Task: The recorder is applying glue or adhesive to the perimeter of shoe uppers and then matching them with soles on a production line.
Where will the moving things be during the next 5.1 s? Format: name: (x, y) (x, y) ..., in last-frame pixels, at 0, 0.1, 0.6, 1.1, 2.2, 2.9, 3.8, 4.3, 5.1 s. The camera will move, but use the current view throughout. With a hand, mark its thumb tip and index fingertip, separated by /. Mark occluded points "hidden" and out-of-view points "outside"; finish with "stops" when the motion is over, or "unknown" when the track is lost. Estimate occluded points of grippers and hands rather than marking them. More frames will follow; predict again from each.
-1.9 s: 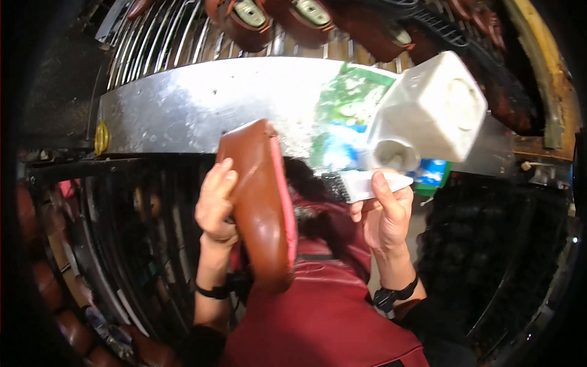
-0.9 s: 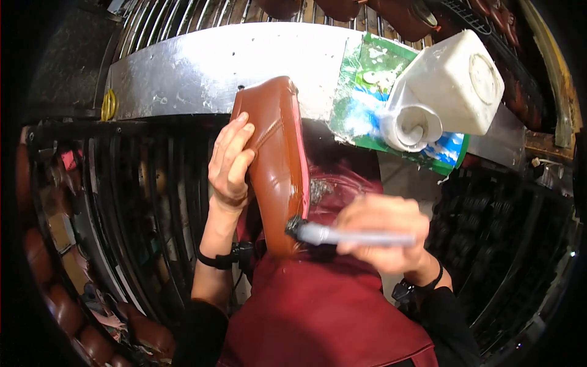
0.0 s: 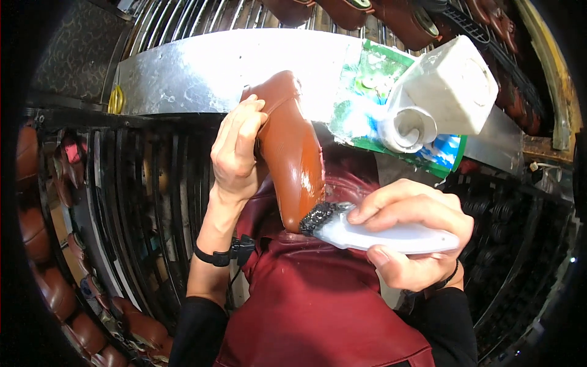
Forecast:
white glue brush with black bristles: (378, 232) (391, 217) (383, 124) (423, 146) (375, 246) (364, 143) (398, 137) (434, 155) (333, 135)
brown leather shoe upper: (289, 151) (289, 136) (263, 25) (318, 144) (296, 169) (282, 91) (269, 7) stops
brown leather shoe upper: hidden hidden hidden hidden hidden hidden hidden (141, 310) (268, 155)
left hand: (262, 128)/(263, 117) (259, 118)/(259, 99) (260, 96)/(240, 42) (271, 187)/(270, 144) (254, 128)/(279, 119) (244, 89)/(243, 81) (128, 308)/(130, 313) (153, 321)/(139, 318) (263, 163)/(261, 156)
right hand: (367, 253)/(372, 224) (380, 247)/(387, 208) (376, 122)/(376, 114) (442, 139)/(426, 142) (362, 252)/(376, 230) (389, 135)/(380, 145) (425, 136)/(408, 121) (440, 150)/(438, 144) (335, 127)/(329, 128)

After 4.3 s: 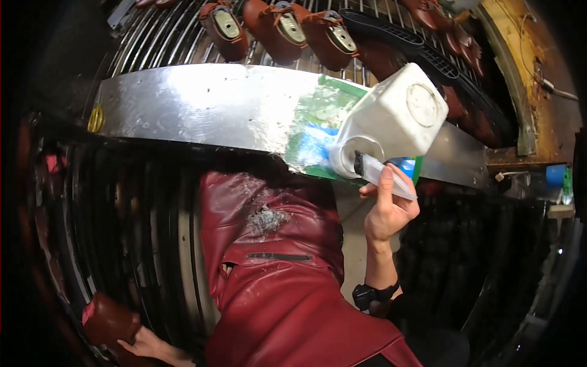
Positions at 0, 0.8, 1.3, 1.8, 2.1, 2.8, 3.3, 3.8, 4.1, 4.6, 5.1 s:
white glue brush with black bristles: (383, 175) (289, 161) (291, 210) (311, 219) (323, 201) (378, 169) (355, 164) (306, 263) (311, 247) (342, 183) (329, 147)
brown leather shoe upper: (112, 326) (233, 170) (232, 175) (244, 179) (249, 153) (241, 119) (274, 190) (253, 186) (242, 182) (247, 169) (218, 70)
left hand: (124, 338)/(110, 333) (229, 186)/(227, 179) (231, 180)/(229, 167) (245, 169)/(234, 138) (245, 148)/(235, 102) (203, 159)/(193, 124) (225, 211)/(230, 184) (218, 171)/(231, 156) (213, 157)/(227, 148) (209, 145)/(236, 136) (192, 64)/(187, 58)
right hand: (388, 170)/(388, 165) (291, 154)/(286, 154) (287, 217)/(284, 210) (310, 220)/(307, 208) (317, 223)/(321, 193) (381, 164)/(379, 162) (373, 156)/(364, 158) (296, 265)/(301, 255) (301, 255)/(309, 244) (325, 194)/(324, 164) (349, 144)/(333, 145)

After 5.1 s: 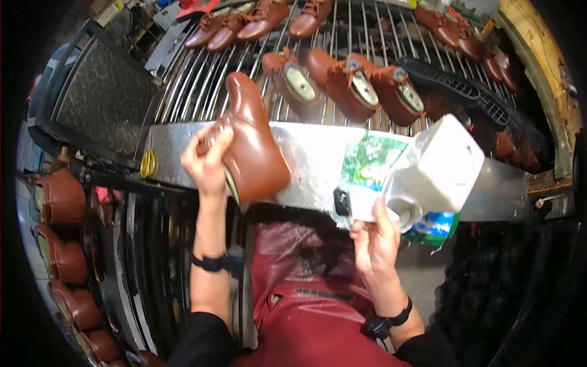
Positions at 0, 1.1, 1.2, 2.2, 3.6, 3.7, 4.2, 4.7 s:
white glue brush with black bristles: (365, 205) (392, 222) (399, 223) (328, 218) (347, 299) (348, 284) (386, 215) (402, 224)
brown leather shoe upper: (249, 145) (271, 82) stops
brown leather shoe upper: hidden outside outside (279, 238) (296, 235) (293, 226) (273, 146) (305, 242)
left hand: (226, 129)/(220, 122) (157, 366)/(151, 356) (158, 357)/(151, 345) (273, 240)/(272, 235) (269, 217)/(277, 192) (270, 211)/(273, 179) (262, 199)/(246, 151) (278, 264)/(282, 229)
right hand: (384, 200)/(369, 202) (414, 221)/(406, 214) (418, 222)/(411, 215) (327, 211)/(325, 211) (337, 319)/(350, 293) (339, 312)/(357, 280) (389, 214)/(389, 207) (423, 211)/(408, 216)

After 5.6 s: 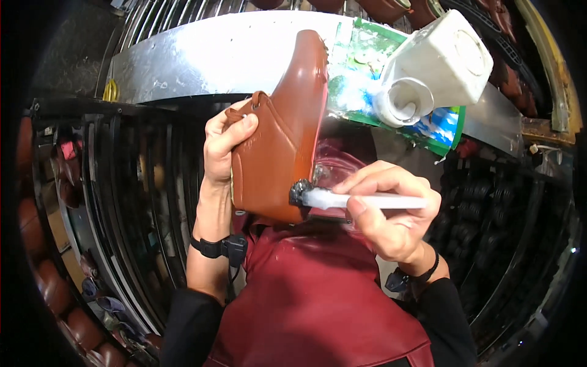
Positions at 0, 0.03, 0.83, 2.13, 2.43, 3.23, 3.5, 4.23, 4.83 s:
white glue brush with black bristles: (358, 199) (356, 203) (393, 80) (372, 67) (360, 71) (404, 117) (425, 115) (354, 109) (331, 134)
brown leather shoe upper: (278, 138) (276, 136) (278, 127) (195, 14) (201, 3) outside stops
brown leather shoe upper: hidden hidden hidden hidden hidden hidden (136, 277) (264, 131) (266, 132)
left hand: (249, 119)/(268, 100) (248, 116)/(267, 99) (243, 115)/(270, 101) outside outside (158, 323)/(148, 317) (128, 266)/(123, 246) (260, 143)/(259, 133) (262, 134)/(258, 118)
right hand: (350, 195)/(355, 184) (345, 207)/(353, 192) (404, 74)/(392, 65) (391, 63)/(375, 69) (382, 64)/(370, 71) (421, 113)/(415, 105) (417, 109)/(420, 105) (358, 105)/(347, 105) (330, 134)/(325, 135)

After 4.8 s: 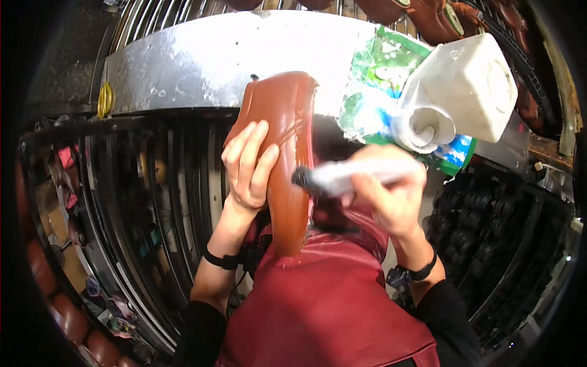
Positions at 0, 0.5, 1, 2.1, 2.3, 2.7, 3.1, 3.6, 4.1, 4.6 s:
white glue brush with black bristles: (353, 174) (378, 210) (434, 222) (437, 134) (423, 166) (359, 269) (378, 257) (476, 229) (457, 80) (333, 43)
brown leather shoe upper: (280, 158) (290, 163) (307, 122) (306, 171) (302, 171) (292, 165) (281, 151) (285, 120) (290, 110) (223, 37)
left hand: (276, 158)/(273, 145) (283, 151)/(280, 125) (290, 115)/(284, 45) (272, 200)/(274, 153) (261, 191)/(268, 149) (252, 150)/(273, 137) (235, 125)/(262, 112) (271, 99)/(293, 83) (306, 136)/(293, 104) (167, 38)/(182, 25)
right hand: (352, 174)/(347, 174) (388, 211)/(378, 204) (418, 258)/(442, 216) (462, 125)/(448, 122) (437, 161)/(427, 161) (349, 272)/(355, 261) (370, 267)/(380, 249) (463, 244)/(478, 197) (455, 84)/(450, 60) (353, 35)/(326, 40)

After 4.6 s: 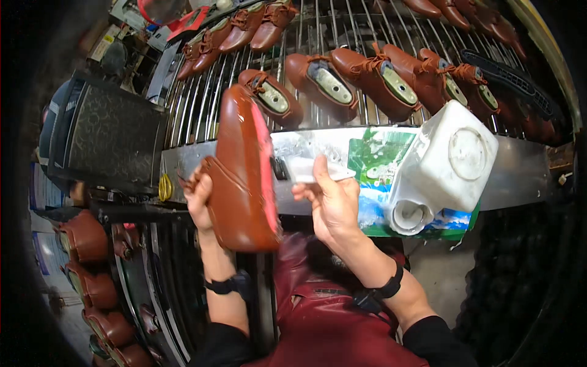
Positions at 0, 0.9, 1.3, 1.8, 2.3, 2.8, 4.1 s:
white glue brush with black bristles: (310, 169) (405, 228) (422, 237) (417, 224) (330, 239) (326, 211) (330, 289)
brown leather shoe upper: (240, 172) (232, 101) (232, 101) (232, 101) hidden hidden hidden
brown leather shoe upper: (83, 237) (83, 237) (89, 232) (226, 245) (291, 248) (294, 251) (296, 221)
right hand: (323, 159)/(307, 166) (430, 222)/(411, 215) (436, 234)/(427, 225) (409, 219)/(410, 218) (335, 234)/(332, 232) (325, 205)/(324, 207) (322, 317)/(335, 283)

